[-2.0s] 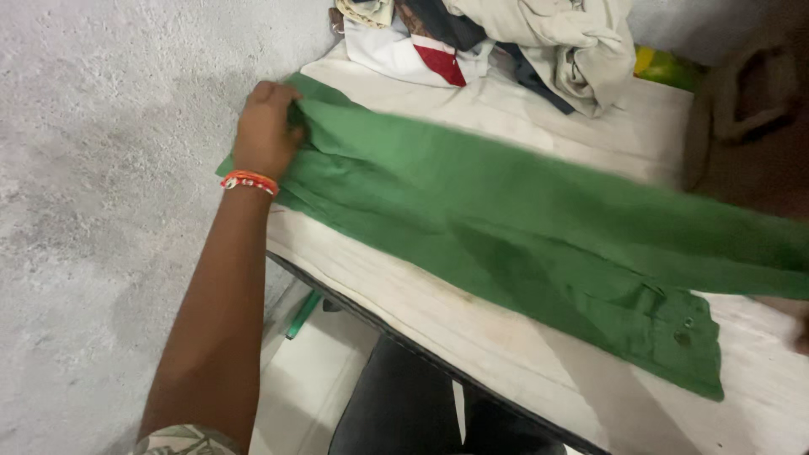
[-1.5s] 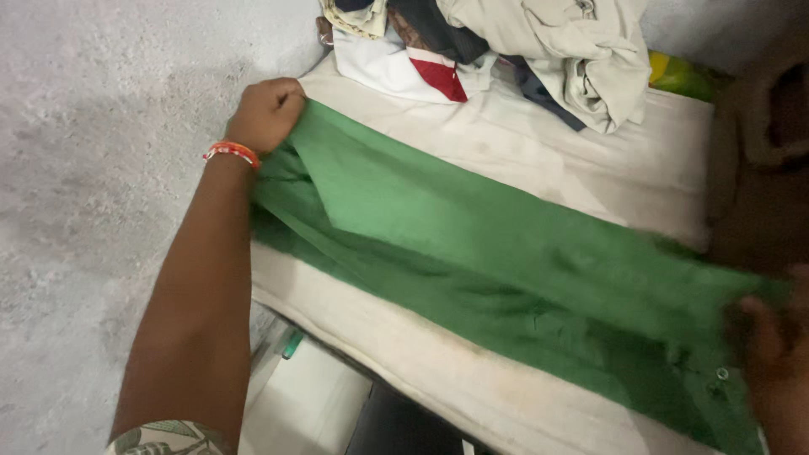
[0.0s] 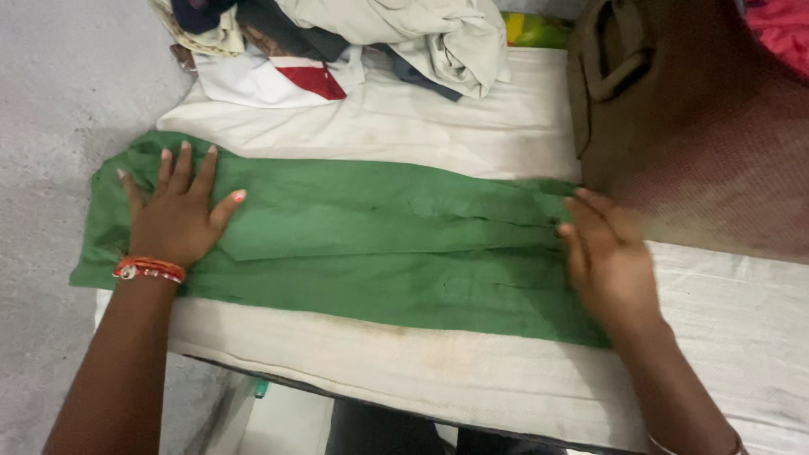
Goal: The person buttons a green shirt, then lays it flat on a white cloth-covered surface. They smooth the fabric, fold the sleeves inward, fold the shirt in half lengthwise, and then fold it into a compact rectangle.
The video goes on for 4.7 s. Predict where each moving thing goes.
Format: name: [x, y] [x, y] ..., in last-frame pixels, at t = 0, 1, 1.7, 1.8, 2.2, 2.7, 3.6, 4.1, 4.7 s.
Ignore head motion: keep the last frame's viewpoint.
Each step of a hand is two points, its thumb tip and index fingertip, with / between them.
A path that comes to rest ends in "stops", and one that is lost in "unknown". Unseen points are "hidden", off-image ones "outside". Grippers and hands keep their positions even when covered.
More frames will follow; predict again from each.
green shirt: [360, 243] [376, 237] [367, 242] [360, 238] [338, 240] [313, 235] [328, 228] [304, 225] [243, 227]
left hand: [245, 194]/[213, 149] [188, 185]/[172, 152] [338, 232]/[306, 177] [319, 223]/[287, 176] [298, 203]/[243, 161] [474, 243]/[447, 191] [482, 245]/[456, 196] [326, 165]/[372, 137] [278, 188]/[323, 142]
right hand: [562, 231]/[571, 201] [510, 269]/[528, 214] [500, 268]/[517, 213] [497, 268]/[514, 212] [491, 265]/[510, 212] [527, 242]/[541, 212] [579, 224]/[600, 221] [489, 154]/[501, 137] [237, 159]/[259, 136]

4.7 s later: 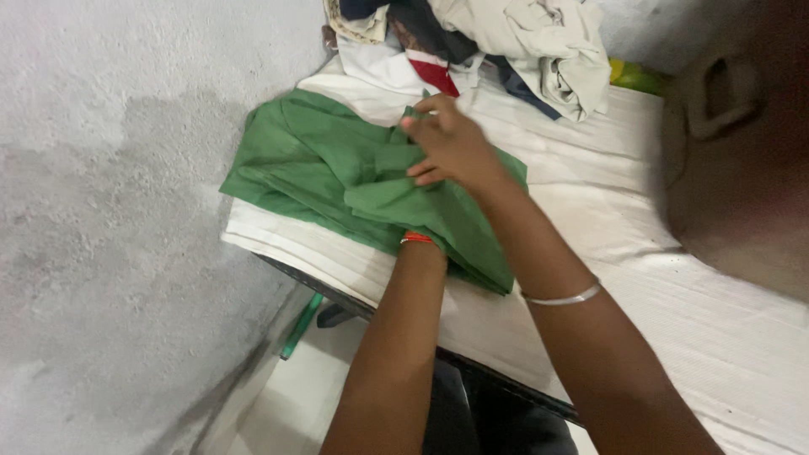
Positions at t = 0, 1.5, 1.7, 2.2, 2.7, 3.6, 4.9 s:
green shirt: [373, 183] [401, 214] [389, 205] [384, 194] [386, 197] [393, 195] [389, 201]
left hand: [403, 162]/[450, 134] [435, 169]/[398, 103] [359, 141]/[328, 94] [396, 121]/[385, 117] [358, 118]/[342, 100] [396, 151]/[386, 128] [384, 162]/[365, 135]
right hand: [407, 122]/[418, 112] [491, 225]/[522, 197] [491, 223]/[522, 195] [488, 216]/[515, 188] [489, 220]/[513, 192] [496, 209]/[520, 185] [487, 219]/[509, 188]

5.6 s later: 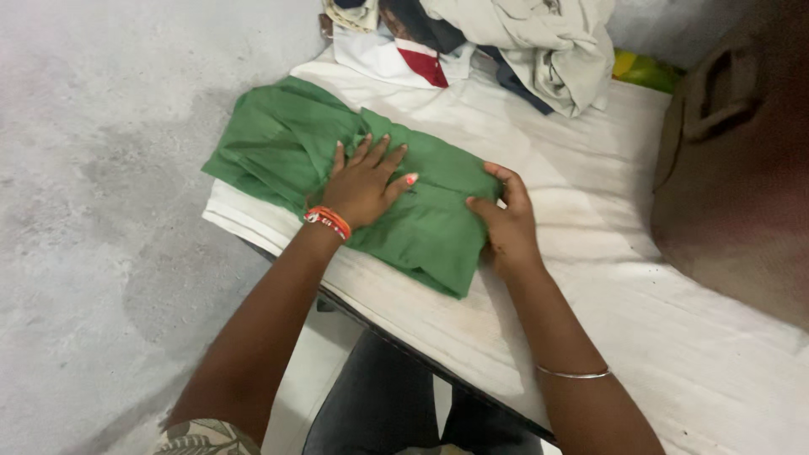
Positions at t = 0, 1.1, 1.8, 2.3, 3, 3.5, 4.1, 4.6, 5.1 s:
green shirt: [360, 183] [341, 180] [345, 177] [351, 174] [489, 182] [610, 295] [530, 256] [533, 262] [530, 251]
left hand: [412, 183]/[402, 148] [324, 193]/[355, 185] [390, 255]/[325, 222] [366, 248]/[312, 187] [390, 180]/[332, 56] [501, 167]/[473, 102] [485, 175]/[471, 171] [556, 225]/[562, 180] [552, 231]/[545, 176]
right hand: [471, 201]/[486, 169] [290, 110]/[318, 86] [440, 155]/[427, 120] [417, 153]/[430, 82] [633, 152]/[699, 96] [715, 187]/[765, 138] [594, 203]/[611, 215] [557, 230]/[573, 187] [547, 236]/[562, 193]

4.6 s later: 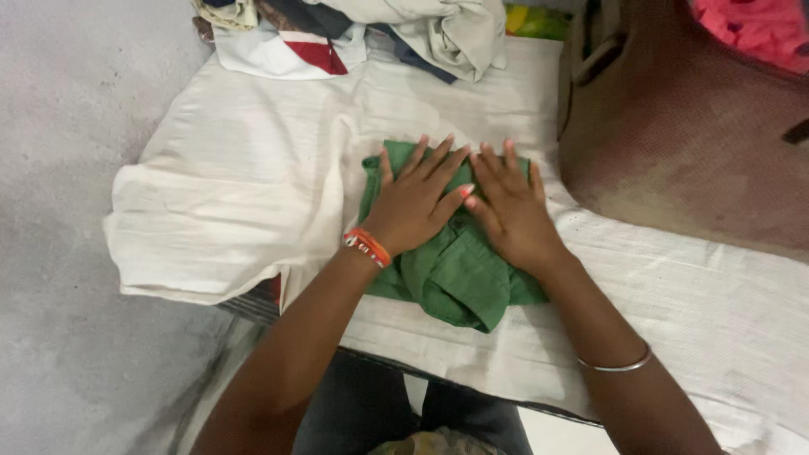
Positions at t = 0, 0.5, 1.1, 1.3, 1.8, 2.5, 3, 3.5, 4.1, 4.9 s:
green shirt: [453, 238] [450, 226] [437, 229] [434, 222] [431, 221] [436, 219] [440, 217] [448, 215] [445, 208] [440, 209]
left hand: [465, 195]/[463, 148] [464, 202]/[448, 146] [378, 177]/[383, 152] [392, 151]/[382, 121] [376, 141]/[383, 134] [390, 163]/[411, 132] [395, 154]/[405, 134] [377, 137]/[366, 137] [391, 123]/[365, 94] [403, 144]/[391, 110]
right hand: [468, 200]/[475, 152] [463, 207]/[470, 159] [467, 204]/[485, 159] [464, 205]/[481, 157] [468, 202]/[483, 152] [511, 189]/[520, 165] [536, 178]/[532, 155] [541, 144]/[509, 162] [566, 130]/[499, 151] [468, 235]/[497, 132]

